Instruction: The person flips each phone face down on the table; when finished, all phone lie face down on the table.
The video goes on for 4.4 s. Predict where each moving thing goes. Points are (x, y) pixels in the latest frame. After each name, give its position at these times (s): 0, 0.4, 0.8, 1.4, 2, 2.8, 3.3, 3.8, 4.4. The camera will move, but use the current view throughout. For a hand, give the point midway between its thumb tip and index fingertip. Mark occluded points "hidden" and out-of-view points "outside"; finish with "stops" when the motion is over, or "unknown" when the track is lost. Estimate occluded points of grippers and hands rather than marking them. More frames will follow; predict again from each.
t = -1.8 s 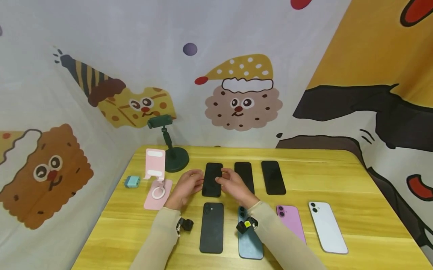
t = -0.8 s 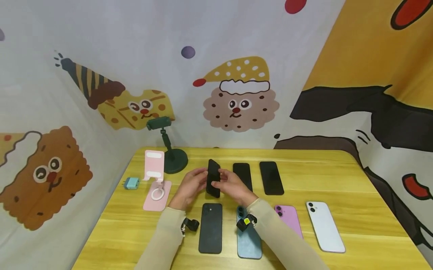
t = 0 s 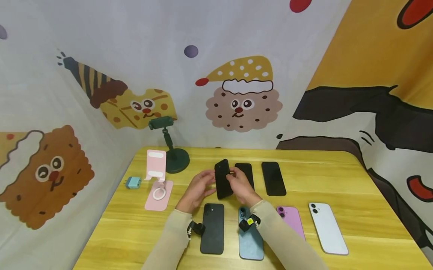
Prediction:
left hand: (215, 173) (215, 173) (211, 172) (211, 175) (210, 175) (221, 172) (233, 172) (239, 172) (242, 172)
right hand: (227, 173) (226, 172) (225, 172) (224, 173) (224, 173) (230, 175) (241, 172) (253, 171) (254, 171)

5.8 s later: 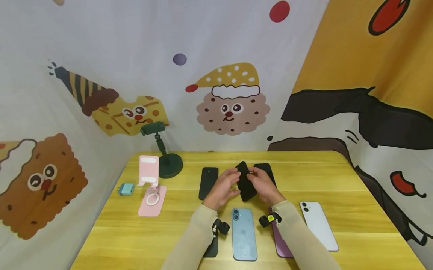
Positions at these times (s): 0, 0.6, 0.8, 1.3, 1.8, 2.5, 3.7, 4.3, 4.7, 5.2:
black smartphone: (245, 181) (242, 179) (242, 178) (239, 179) (237, 182) stops
left hand: (240, 172) (236, 172) (235, 172) (232, 171) (232, 172) (233, 172) (240, 171) (256, 171) (260, 175) (262, 174)
right hand: (248, 172) (249, 171) (249, 171) (248, 171) (246, 173) (248, 170) (254, 169) (268, 167) (273, 169) (274, 170)

